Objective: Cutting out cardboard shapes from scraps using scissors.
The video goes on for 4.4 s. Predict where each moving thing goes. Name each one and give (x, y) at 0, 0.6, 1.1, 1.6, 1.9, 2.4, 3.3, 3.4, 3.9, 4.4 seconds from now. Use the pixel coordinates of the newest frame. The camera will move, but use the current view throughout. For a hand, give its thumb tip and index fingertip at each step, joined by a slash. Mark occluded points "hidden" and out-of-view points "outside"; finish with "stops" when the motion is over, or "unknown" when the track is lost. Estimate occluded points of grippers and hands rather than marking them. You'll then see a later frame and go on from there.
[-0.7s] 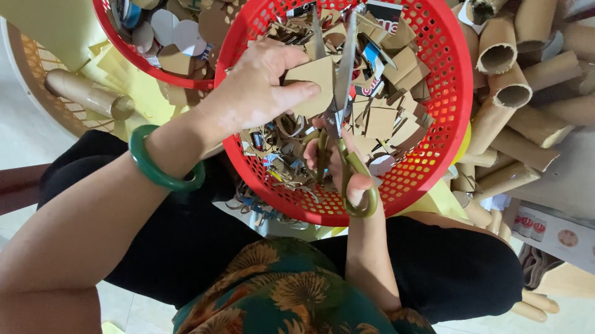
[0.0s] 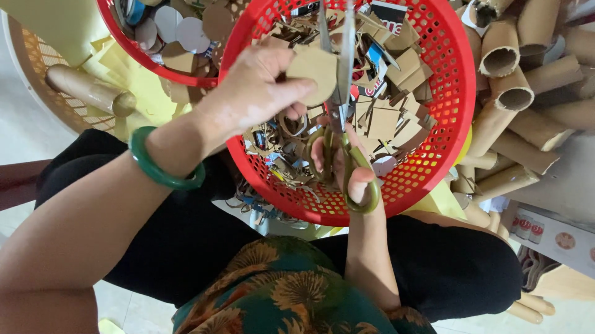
scissors with olive-green handles: (338, 121) (354, 119) (340, 121) (364, 112) (345, 121) (339, 122) (388, 105) (387, 107) (405, 115) (403, 116)
round brown cardboard piece: (311, 76) (293, 41) (301, 91) (304, 71) (305, 85) (303, 91) outside stops
left hand: (309, 83)/(309, 85) (287, 43)/(288, 42) (294, 77)/(294, 70) (280, 72)/(281, 70) (291, 68)/(298, 63) (297, 67)/(302, 65) (268, 22)/(261, 19) (309, 64)/(311, 61) (321, 132)/(326, 127) (317, 76)/(312, 63)
right hand: (373, 175)/(318, 120) (386, 159)/(332, 128) (377, 166)/(321, 118) (392, 140)/(346, 109) (384, 166)/(327, 114) (369, 175)/(323, 123) (407, 122)/(371, 107) (405, 121)/(370, 108) (416, 131)/(392, 113) (403, 132)/(385, 116)

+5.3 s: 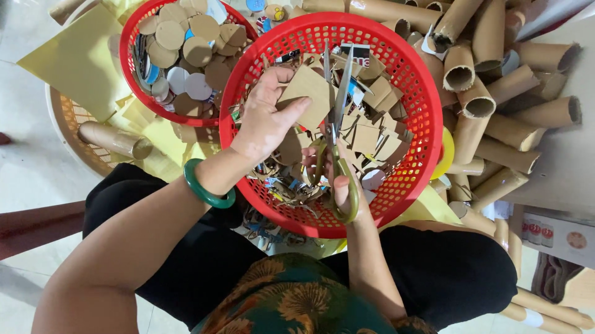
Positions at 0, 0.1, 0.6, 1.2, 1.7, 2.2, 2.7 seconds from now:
scissors with olive-green handles: (334, 137) (333, 137) (335, 135) (329, 137) (327, 136) (324, 138) (321, 136)
squarish brown cardboard piece: (306, 96) (305, 97) (301, 93) (294, 103) (292, 100) (287, 100) (283, 99)
left hand: (309, 101)/(299, 79) (306, 102)/(296, 82) (300, 98)/(293, 78) (293, 102)/(299, 80) (290, 93)/(285, 73) (291, 90)/(277, 65) (294, 88)/(284, 69)
right hand: (348, 182)/(320, 133) (347, 185)/(322, 131) (348, 180)/(320, 144) (357, 188)/(315, 130) (356, 187)/(311, 140) (347, 180)/(310, 147) (349, 181)/(308, 146)

